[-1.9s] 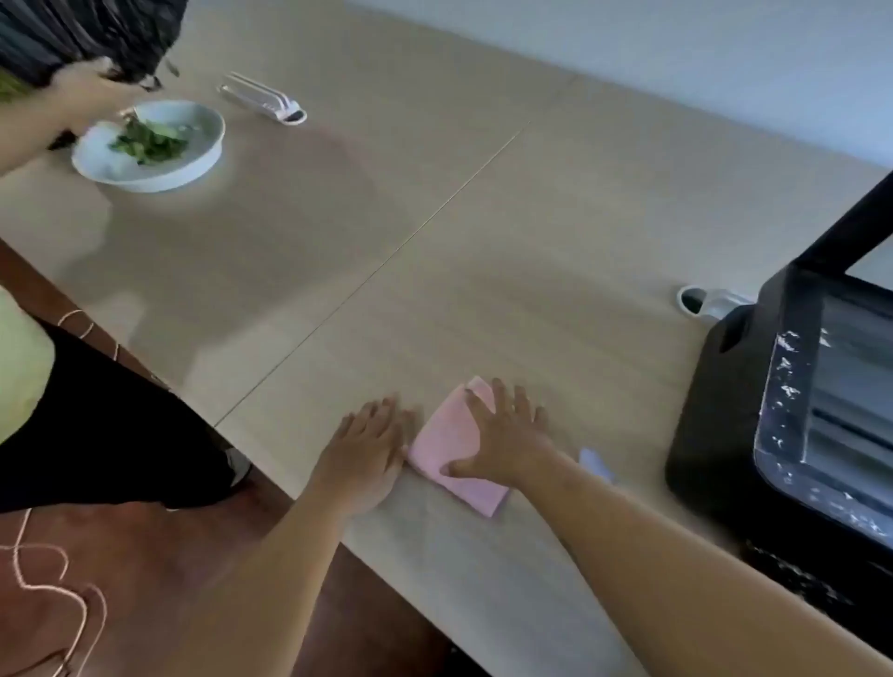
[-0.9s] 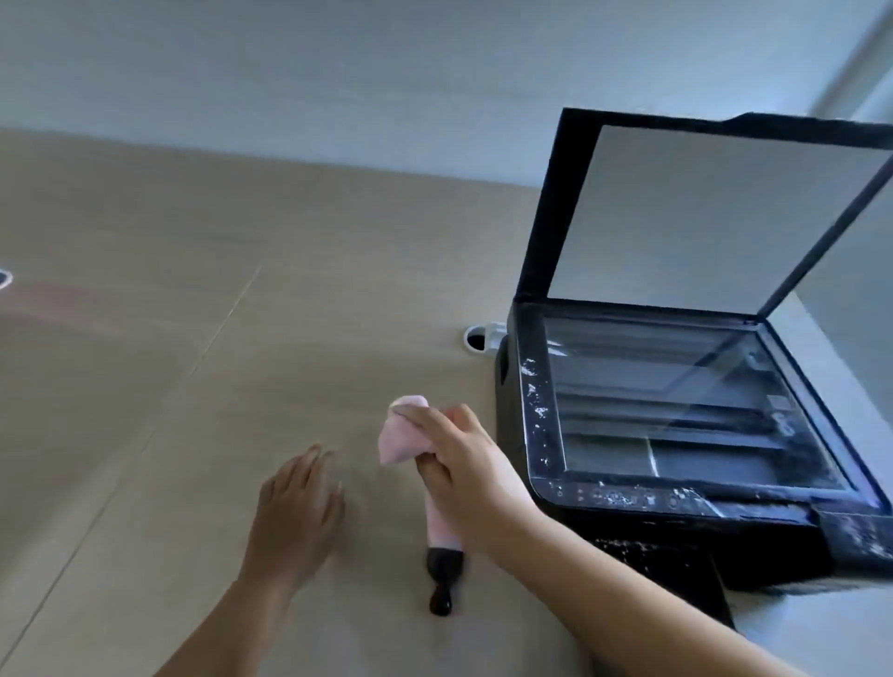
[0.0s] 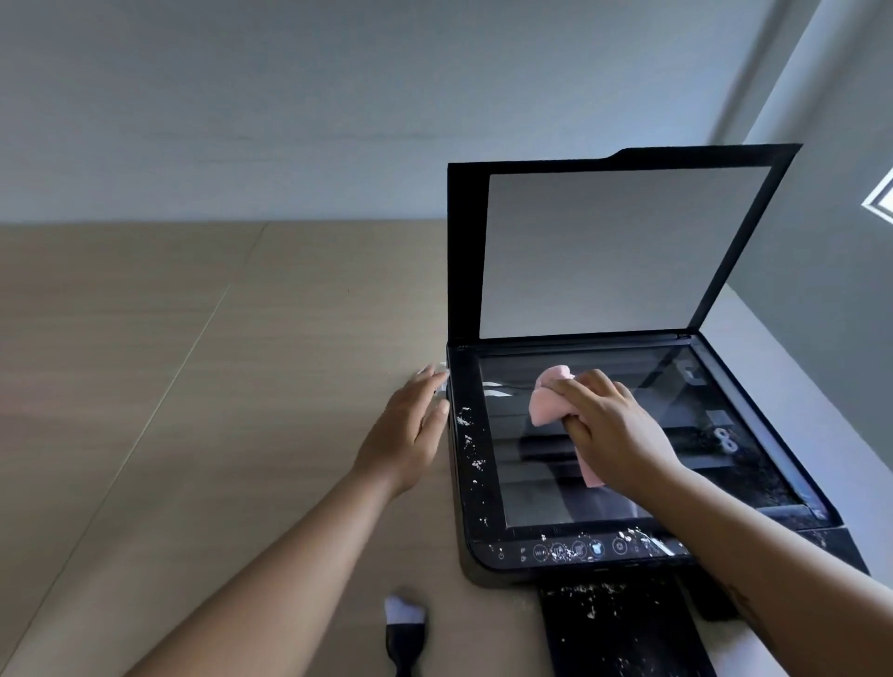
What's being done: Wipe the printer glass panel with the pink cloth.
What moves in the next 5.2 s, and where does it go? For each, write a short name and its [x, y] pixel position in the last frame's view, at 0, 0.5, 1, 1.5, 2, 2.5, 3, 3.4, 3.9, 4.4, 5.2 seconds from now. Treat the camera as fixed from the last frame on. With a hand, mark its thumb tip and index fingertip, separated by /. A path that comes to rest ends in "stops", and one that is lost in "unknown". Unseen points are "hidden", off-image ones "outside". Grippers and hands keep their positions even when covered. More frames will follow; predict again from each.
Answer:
pink cloth: [558, 406] [546, 405] [524, 403] [477, 410] [465, 422] [477, 450] [483, 421] [485, 459] [483, 492] [493, 492] [503, 525]
left hand: [442, 403]/[446, 372] [472, 372]/[496, 358] [464, 381]/[495, 371] [470, 382]/[497, 371] [470, 376]/[497, 365] [468, 382]/[496, 372] [470, 382]/[499, 370] [486, 389]/[506, 370] stops
right hand: [574, 413]/[548, 383] [553, 428]/[546, 396] [524, 417]/[524, 392] [490, 427]/[473, 411] [472, 432]/[461, 422] [485, 459]/[462, 445] [472, 433]/[472, 421] [481, 471]/[472, 453] [480, 513]/[469, 489] [490, 516]/[480, 483] [486, 538]/[497, 492]

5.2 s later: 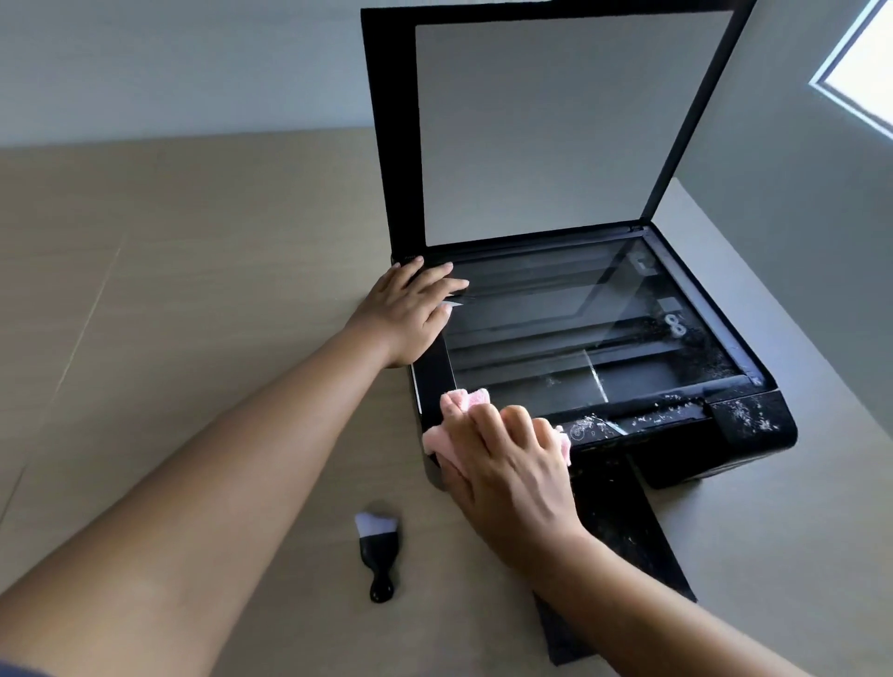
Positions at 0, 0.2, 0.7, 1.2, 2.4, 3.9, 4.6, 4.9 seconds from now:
pink cloth: [463, 429] [534, 409] [610, 367] [564, 363] [652, 418] [697, 426] [684, 400] [630, 425]
left hand: [443, 302]/[461, 276] [445, 303]/[462, 275] [446, 313]/[441, 287] [463, 320]/[442, 283] [471, 321]/[441, 287] [483, 342]/[459, 317] stops
right hand: [446, 443]/[455, 398] [520, 424]/[527, 391] [602, 349]/[594, 323] [557, 380]/[544, 358] [639, 426]/[637, 408] [691, 425]/[664, 422] [683, 425]/[678, 381] [628, 448]/[603, 402]

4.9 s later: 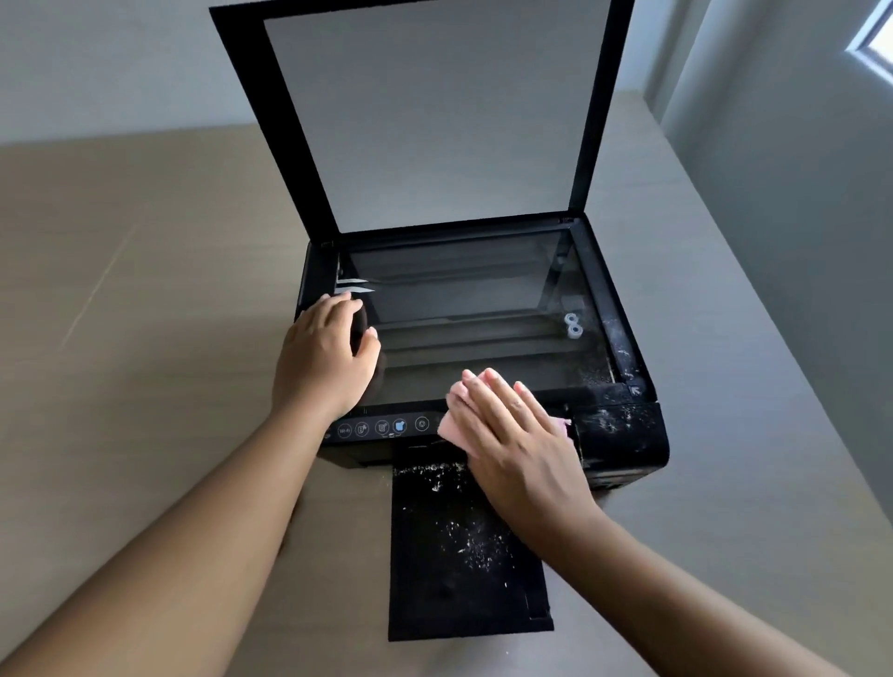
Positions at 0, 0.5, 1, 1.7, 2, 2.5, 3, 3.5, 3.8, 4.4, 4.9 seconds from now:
pink cloth: [481, 422] [592, 378] [578, 362] [594, 374] [590, 402] [601, 424] [603, 392] [551, 385] [524, 330] [523, 377] [504, 419]
right hand: [479, 444]/[464, 396] [582, 385]/[575, 354] [569, 360]/[565, 326] [592, 376]/[575, 339] [551, 377]/[532, 359] [658, 277]/[661, 259] [601, 351]/[585, 318] [517, 380]/[499, 329] [499, 306]/[499, 261] [468, 358]/[476, 309] [464, 417]/[446, 374]

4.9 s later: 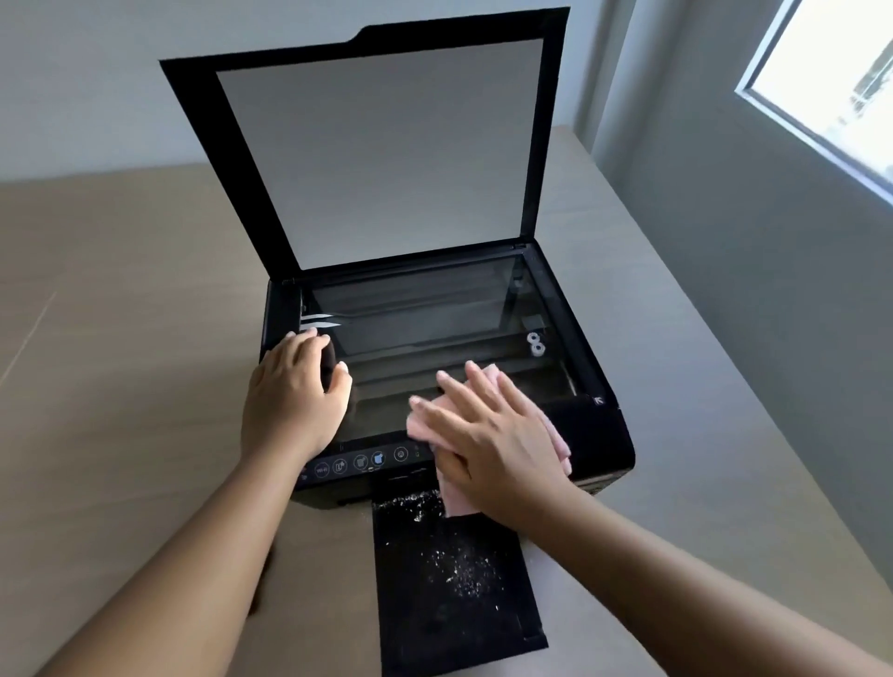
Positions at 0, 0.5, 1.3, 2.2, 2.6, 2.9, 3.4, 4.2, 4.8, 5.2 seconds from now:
pink cloth: [481, 440] [530, 433] [545, 425] [481, 438] [356, 468] [458, 447] [437, 467] [363, 474] [434, 449] [530, 467]
left hand: [337, 366]/[321, 340] [338, 365]/[323, 340] [338, 365]/[323, 341] [309, 359]/[319, 332] [303, 367]/[315, 342] [306, 369]/[316, 342] [303, 365]/[315, 336] stops
right hand: [443, 442]/[421, 401] [498, 422]/[479, 386] [539, 404]/[532, 369] [480, 428]/[481, 394] [327, 467]/[325, 447] [437, 414]/[457, 395] [429, 443]/[428, 411] [349, 449]/[384, 418] [411, 439]/[436, 421] [551, 417]/[532, 384]

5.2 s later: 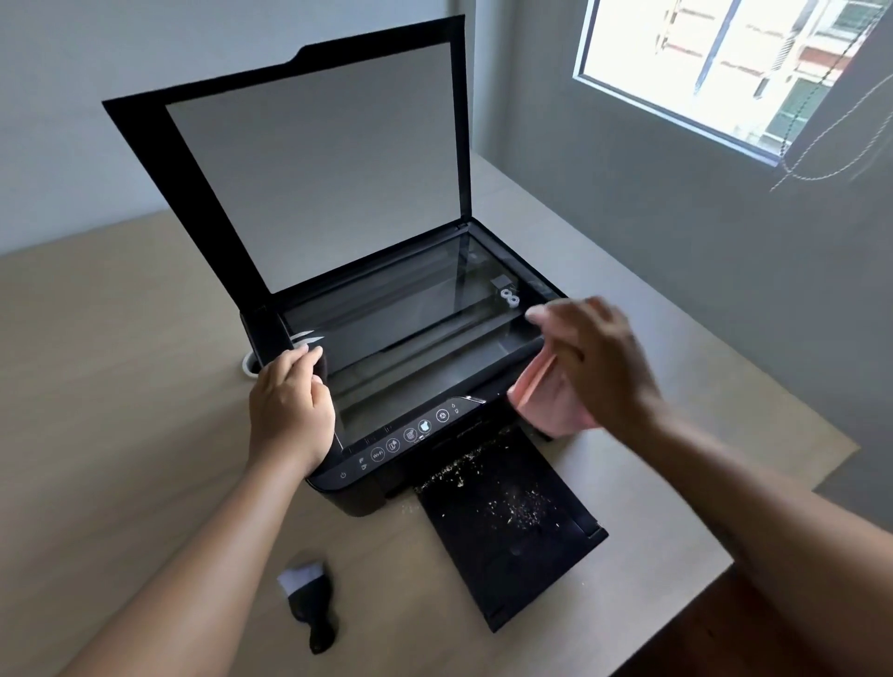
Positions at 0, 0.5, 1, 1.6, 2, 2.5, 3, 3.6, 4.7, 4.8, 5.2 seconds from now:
pink cloth: [555, 382] [500, 416] [479, 446] [431, 471] [415, 467] [439, 457] [479, 421] [523, 399] [410, 473] [396, 478] [483, 418]
left hand: [306, 378]/[312, 352] [314, 378]/[313, 354] [311, 381]/[312, 353] [311, 378]/[315, 350] [312, 378]/[315, 351] [317, 377]/[314, 352] [369, 377]/[328, 346] stops
right hand: [557, 337]/[534, 317] [502, 416]/[493, 390] [489, 411]/[475, 390] [486, 420]/[497, 406] [490, 416]/[503, 407] [471, 429]/[499, 411] [461, 433]/[501, 402] [516, 398]/[545, 382] [487, 429]/[493, 426] [477, 434]/[489, 428] [499, 392]/[535, 359]

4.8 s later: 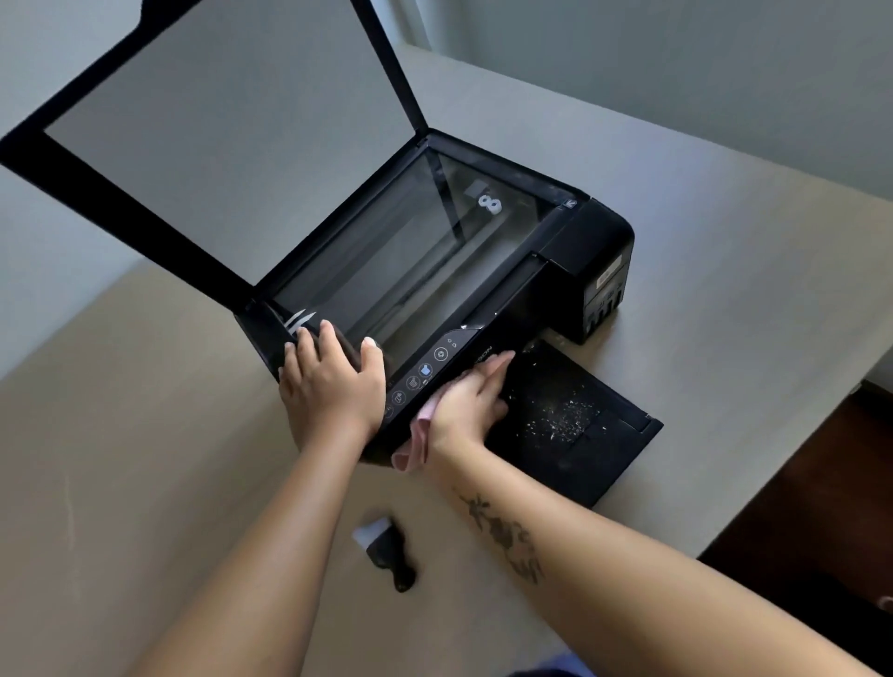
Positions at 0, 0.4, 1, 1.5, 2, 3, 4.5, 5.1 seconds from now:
pink cloth: [423, 426] [481, 345] [572, 280] [565, 225] [575, 264] [573, 230] [444, 392] [414, 441]
right hand: [490, 361]/[507, 351] [487, 313]/[521, 264] [555, 261]/[535, 237] [539, 211]/[509, 195] [600, 249]/[559, 286] [546, 229]/[528, 210] [442, 391]/[421, 366] [450, 391]/[457, 386]

